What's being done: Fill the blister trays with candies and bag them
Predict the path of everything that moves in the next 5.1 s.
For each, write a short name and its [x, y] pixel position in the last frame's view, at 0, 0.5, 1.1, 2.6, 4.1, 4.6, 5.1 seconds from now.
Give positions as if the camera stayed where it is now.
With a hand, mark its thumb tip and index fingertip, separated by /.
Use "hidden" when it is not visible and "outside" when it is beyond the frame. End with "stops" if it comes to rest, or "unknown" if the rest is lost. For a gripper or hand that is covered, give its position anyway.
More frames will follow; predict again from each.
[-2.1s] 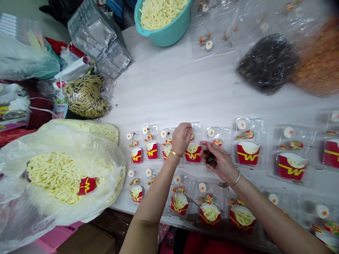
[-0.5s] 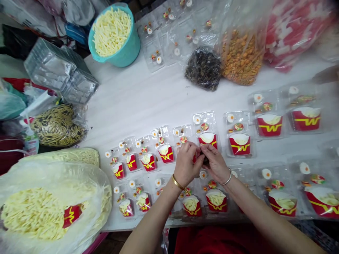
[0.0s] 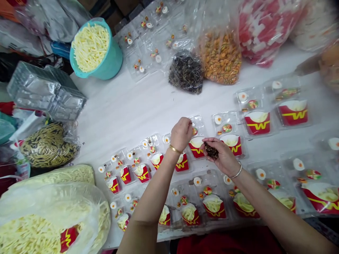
handful of dark cola gummy candies: [211, 151] [218, 154] [253, 157] [295, 118] [320, 118] outside outside
left hand: [190, 127]/[193, 126] [210, 143]/[210, 138] [229, 118]/[229, 117] [298, 103]/[291, 107] [313, 77]/[304, 80] outside/[334, 82] outside
right hand: [208, 142]/[206, 142] [221, 138]/[210, 145] [251, 146]/[242, 145] [301, 101]/[285, 115] [326, 104]/[310, 107] outside outside

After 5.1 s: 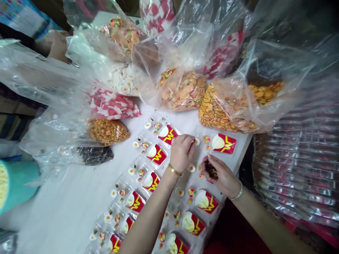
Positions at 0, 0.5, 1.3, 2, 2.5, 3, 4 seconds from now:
handful of dark cola gummy candies: [211, 171] [228, 175] [219, 209] [205, 212] hidden [208, 41] [223, 130]
left hand: [195, 144]/[197, 141] [208, 149]/[208, 139] [194, 170]/[194, 166] unknown
right hand: [210, 156]/[205, 161] [225, 159]/[217, 161] [214, 197]/[208, 193] [198, 198]/[187, 185] unknown

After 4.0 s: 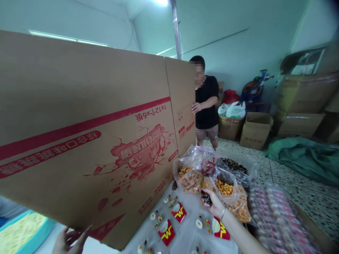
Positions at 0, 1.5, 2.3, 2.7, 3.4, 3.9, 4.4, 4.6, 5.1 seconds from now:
handful of dark cola gummy candies: [207, 198] outside outside outside outside outside outside outside outside
left hand: [92, 225]/[81, 222] outside outside outside outside outside outside outside outside
right hand: [202, 189]/[202, 191] outside outside outside outside outside outside outside outside

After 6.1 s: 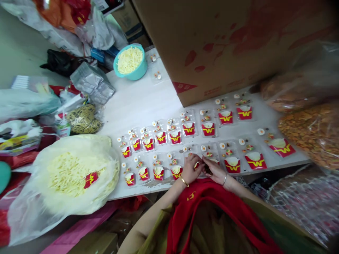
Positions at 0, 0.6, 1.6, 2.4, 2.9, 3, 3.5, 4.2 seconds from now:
handful of dark cola gummy candies: [207, 170] [196, 173] [191, 171] [184, 172] [183, 175] [182, 175] [177, 173] [170, 175]
left hand: [203, 164]/[202, 162] [173, 156]/[173, 156] [186, 166]/[187, 164] [160, 161]/[160, 158] [160, 166]/[160, 166] [147, 167]/[146, 167] [138, 163]/[137, 160] [153, 166]/[154, 167]
right hand: [203, 157]/[202, 164] [189, 166]/[188, 168] [185, 160]/[187, 165] [178, 165]/[177, 163] [176, 167]/[178, 168] [177, 169]/[177, 168] [171, 167]/[170, 167] [162, 166]/[162, 168]

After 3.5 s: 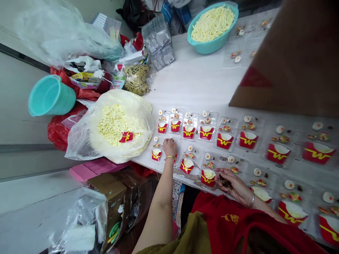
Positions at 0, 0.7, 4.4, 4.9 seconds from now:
handful of dark cola gummy candies: [225, 183] [215, 179] hidden hidden
left hand: [174, 143]/[174, 140] [194, 157]/[194, 158] unknown
right hand: [220, 172]/[216, 171] [210, 166]/[206, 165] outside unknown

